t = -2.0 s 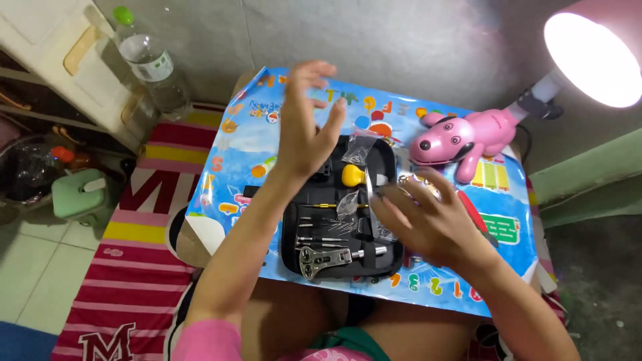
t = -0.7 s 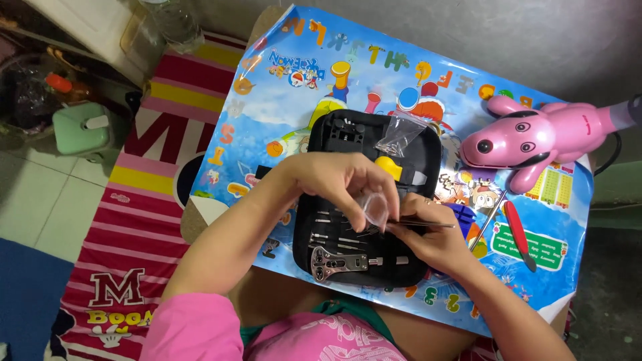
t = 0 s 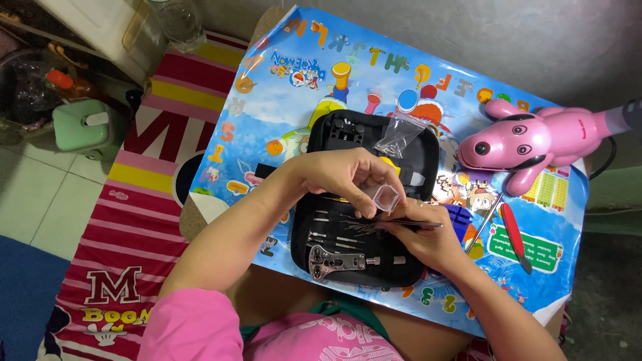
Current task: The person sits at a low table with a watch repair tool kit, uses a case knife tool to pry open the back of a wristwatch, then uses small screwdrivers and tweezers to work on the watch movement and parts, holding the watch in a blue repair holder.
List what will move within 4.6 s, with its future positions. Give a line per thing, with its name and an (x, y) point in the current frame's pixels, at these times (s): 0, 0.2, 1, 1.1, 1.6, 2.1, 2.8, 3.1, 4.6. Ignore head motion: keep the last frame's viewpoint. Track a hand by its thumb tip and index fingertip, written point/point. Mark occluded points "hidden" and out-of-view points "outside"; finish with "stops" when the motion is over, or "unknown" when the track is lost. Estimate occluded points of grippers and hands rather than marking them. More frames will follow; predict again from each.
small clear plastic container: (386, 199) (385, 198) (380, 205) (378, 211) (373, 191) (367, 193) (371, 202) (372, 209) (373, 193)
metal tweezers: (409, 224) (407, 222) (428, 233) (446, 231) (454, 202) (406, 224) (426, 223) (438, 209) (400, 227)
left hand: (372, 217)/(402, 196) (374, 217)/(403, 196) (368, 232)/(399, 209) (364, 239)/(394, 218) (364, 217)/(391, 196) (370, 213)/(384, 201) (369, 225)/(386, 208) (367, 234)/(387, 217) (372, 217)/(393, 197)
right hand: (383, 225)/(383, 225) (383, 225)/(382, 224) (402, 236)/(406, 235) (423, 236)/(429, 236) (431, 206)/(437, 204) (389, 226)/(382, 223) (416, 230)/(417, 230) (430, 215)/(430, 210) (384, 229)/(379, 227)

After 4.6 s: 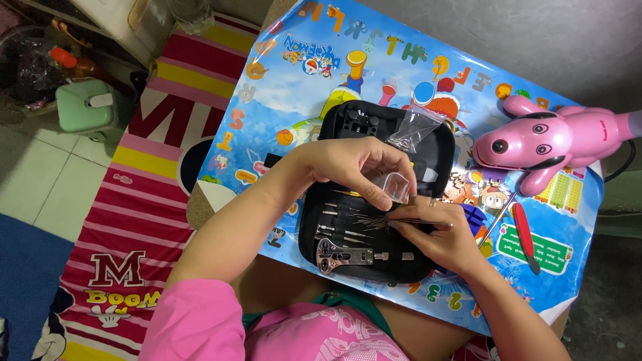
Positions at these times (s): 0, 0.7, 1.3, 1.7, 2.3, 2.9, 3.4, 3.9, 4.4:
small clear plastic container: (395, 188) (388, 207) (389, 169) (387, 166) (387, 198) (391, 195) (388, 193) (395, 167) (389, 181)
metal tweezers: (417, 223) (456, 214) (437, 214) (417, 222) (437, 224) (431, 224) (433, 221) (444, 207) hidden
left hand: (387, 211)/(409, 191) (374, 232)/(400, 214) (381, 195)/(406, 173) (379, 190)/(411, 163) (375, 225)/(407, 201) (375, 220)/(406, 199) (376, 218)/(405, 198) (387, 187)/(414, 169) (381, 195)/(408, 179)
right hand: (396, 223)/(392, 221) (448, 218)/(447, 217) (420, 222)/(420, 220) (396, 225)/(390, 222) (415, 229)/(416, 228) (404, 223)/(404, 217) (406, 218)/(403, 214) (413, 200)/(410, 198) (558, 324)/(560, 311)

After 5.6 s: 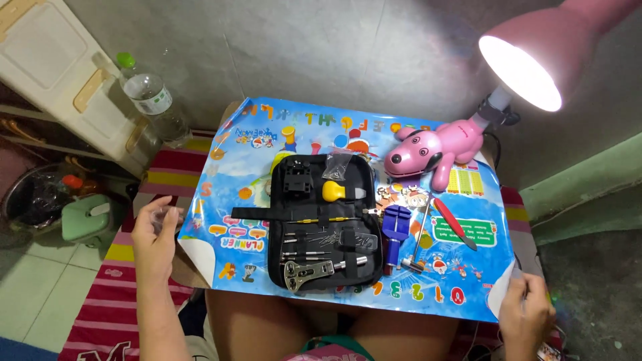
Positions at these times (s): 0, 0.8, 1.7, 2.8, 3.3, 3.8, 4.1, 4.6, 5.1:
small clear plastic container: (164, 217) (315, 179) (312, 201) (308, 209) (306, 209) (313, 222) (310, 218) (309, 217) (306, 198)
metal tweezers: hidden (340, 234) (342, 225) (341, 229) (353, 220) (348, 225) (347, 220) (364, 218) (363, 214)
left hand: (173, 211)/(170, 199) (327, 186)/(332, 171) (303, 216)/(327, 199) (305, 224)/(321, 208) (305, 227)/(320, 212) (312, 237)/(322, 225) (310, 236)/(319, 225) (309, 233)/(321, 221) (301, 215)/(321, 202)
right hand: (521, 279)/(520, 280) (317, 236)/(315, 227) (324, 236)/(325, 235) (322, 237)/(320, 233) (331, 222)/(332, 225) (331, 228)/(333, 227) (335, 222)/(336, 221) (346, 217)/(344, 218) (346, 216)/(346, 217)

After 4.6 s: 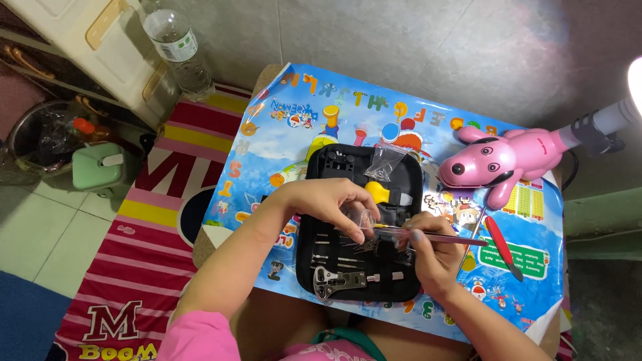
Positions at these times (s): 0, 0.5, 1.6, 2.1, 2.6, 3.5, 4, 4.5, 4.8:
small clear plastic container: (362, 221) (364, 201) (364, 207) (362, 206) (362, 208) (371, 227) (367, 195) (369, 202) (369, 206)
metal tweezers: (433, 237) (428, 226) (409, 232) (401, 236) (397, 239) (418, 245) (409, 228) (399, 238) (414, 232)
left hand: (361, 245)/(374, 226) (357, 224)/(381, 206) (357, 226)/(385, 205) (357, 226)/(384, 203) (357, 229)/(385, 205) (365, 247)/(387, 230) (368, 207)/(388, 194) (367, 217)/(387, 201) (367, 226)/(388, 205)
right hand: (410, 231)/(405, 230) (405, 223)/(405, 224) (386, 232)/(386, 234) (381, 237)/(382, 239) (380, 244)/(381, 244) (389, 243)/(391, 239) (388, 230)/(391, 229) (375, 242)/(377, 241) (392, 233)/(393, 236)

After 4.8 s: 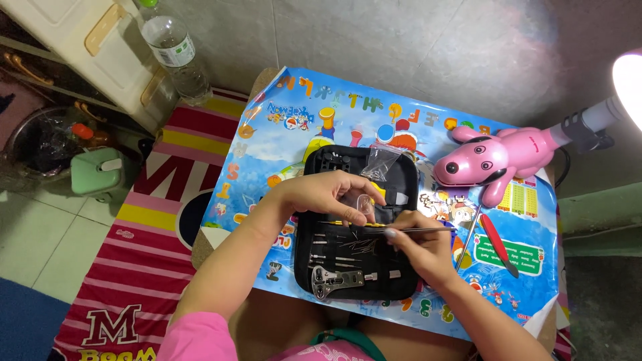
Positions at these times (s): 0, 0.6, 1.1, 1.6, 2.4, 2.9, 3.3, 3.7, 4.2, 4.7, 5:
small clear plastic container: (364, 206) (366, 220) (369, 219) (368, 199) (366, 192) (368, 209) (365, 220) (370, 222) (360, 200) (363, 194) (365, 196)
metal tweezers: (409, 231) (415, 233) (417, 231) (435, 221) (395, 239) (426, 231) (432, 229) (416, 234) (427, 222) (408, 229) (398, 235)
left hand: (362, 225)/(382, 204) (362, 240)/(383, 220) (362, 239)/(385, 222) (365, 210)/(387, 195) (364, 206)/(382, 186) (364, 229)/(387, 206) (359, 244)/(386, 226) (362, 242)/(387, 222) (362, 216)/(381, 200) (363, 212)/(385, 190) (364, 216)/(385, 193)
right hand: (388, 232)/(389, 235) (390, 232)/(393, 230) (391, 231)/(392, 228) (418, 216)/(417, 219) (372, 243)/(371, 238) (408, 226)/(410, 230) (411, 227)/(420, 229) (386, 236)/(389, 233) (406, 219)/(407, 221) (383, 236)/(386, 237) (377, 239)/(380, 238)

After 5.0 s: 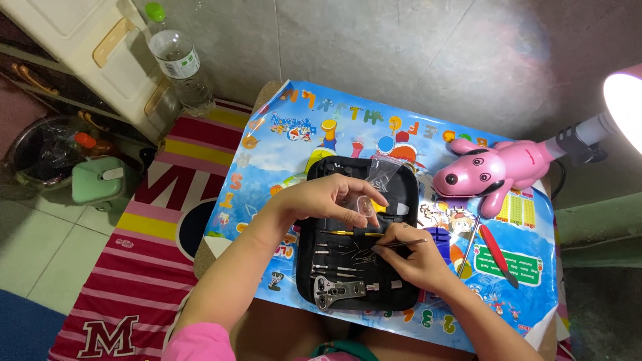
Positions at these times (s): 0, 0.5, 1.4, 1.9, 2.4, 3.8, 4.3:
small clear plastic container: (365, 207) (364, 210) (375, 224) (371, 219) (374, 225) (361, 199) (359, 194)
metal tweezers: (398, 245) (412, 236) (424, 238) (429, 238) (417, 238) (400, 239) (401, 239)
left hand: (365, 226)/(385, 204) (365, 233)/(386, 208) (374, 247)/(392, 223) (371, 239)/(388, 219) (374, 250)/(392, 226) (369, 219)/(383, 194) (369, 211)/(381, 189)
right hand: (378, 249)/(380, 248) (389, 238)/(393, 245) (396, 234)/(397, 239) (407, 231)/(407, 237) (389, 233)/(392, 237) (377, 239)/(381, 246) (376, 241)/(382, 240)

